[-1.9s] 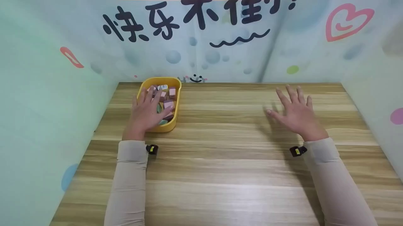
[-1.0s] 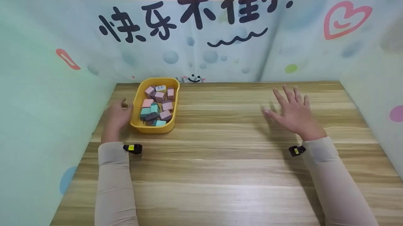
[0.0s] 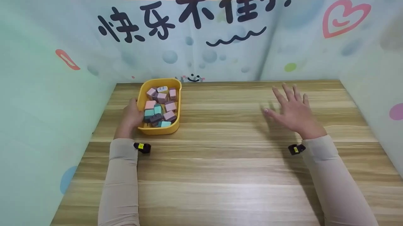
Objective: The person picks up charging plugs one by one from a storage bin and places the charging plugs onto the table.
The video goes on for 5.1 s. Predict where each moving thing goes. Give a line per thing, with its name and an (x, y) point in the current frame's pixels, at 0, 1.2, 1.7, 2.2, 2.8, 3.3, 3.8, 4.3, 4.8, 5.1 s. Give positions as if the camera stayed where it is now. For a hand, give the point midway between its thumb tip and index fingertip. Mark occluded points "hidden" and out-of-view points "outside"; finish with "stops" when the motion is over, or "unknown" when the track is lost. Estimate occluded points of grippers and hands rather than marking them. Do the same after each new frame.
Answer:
yellow storage bin: (159, 106) (182, 108) (188, 109) (193, 110) (199, 114) (200, 115) (202, 115) (205, 117) stops
left hand: (142, 100) (161, 102) (166, 99) (171, 100) (179, 101) (179, 98) (180, 99) (184, 101) stops

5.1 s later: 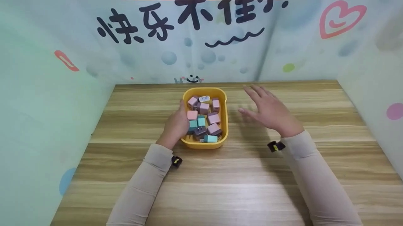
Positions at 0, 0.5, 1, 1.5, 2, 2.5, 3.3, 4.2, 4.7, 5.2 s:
pink charging plug: (214, 119) (214, 119) (214, 119) (214, 119) hidden hidden hidden hidden (214, 108) (222, 103)
right hand: (240, 93) (216, 95) (206, 109) (206, 113) (208, 113) (211, 113) (207, 111) (205, 106) (210, 103) (220, 99)

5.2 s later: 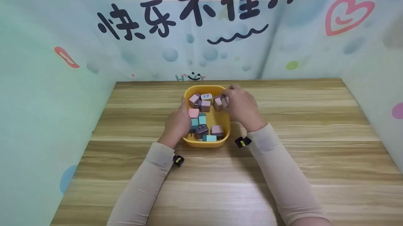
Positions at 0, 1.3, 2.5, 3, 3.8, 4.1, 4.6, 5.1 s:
pink charging plug: (225, 102) (239, 99) stops
right hand: (222, 97) (237, 93) stops

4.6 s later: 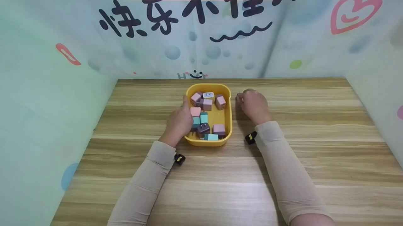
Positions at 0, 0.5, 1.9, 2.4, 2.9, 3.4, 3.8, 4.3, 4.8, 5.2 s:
right hand: (240, 96) (240, 95) (215, 100) (212, 120) (214, 124) (210, 120) (212, 120) (214, 119) (211, 121) (210, 124)

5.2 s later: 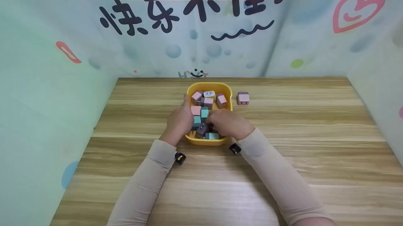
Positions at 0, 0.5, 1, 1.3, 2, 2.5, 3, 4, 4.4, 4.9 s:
pink charging plug: hidden (213, 127) (213, 124) (215, 117) (234, 103) (252, 97) (257, 95) (255, 98) stops
right hand: (210, 123) (209, 122) (210, 116) (211, 112) (231, 100) (249, 92) (254, 92) stops

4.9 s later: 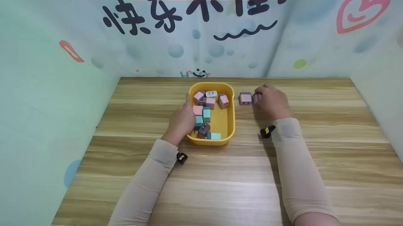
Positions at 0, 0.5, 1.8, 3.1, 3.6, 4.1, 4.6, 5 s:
right hand: (256, 91) (255, 91) (257, 93) (255, 87) (239, 88) (220, 96) (204, 110) (203, 112)

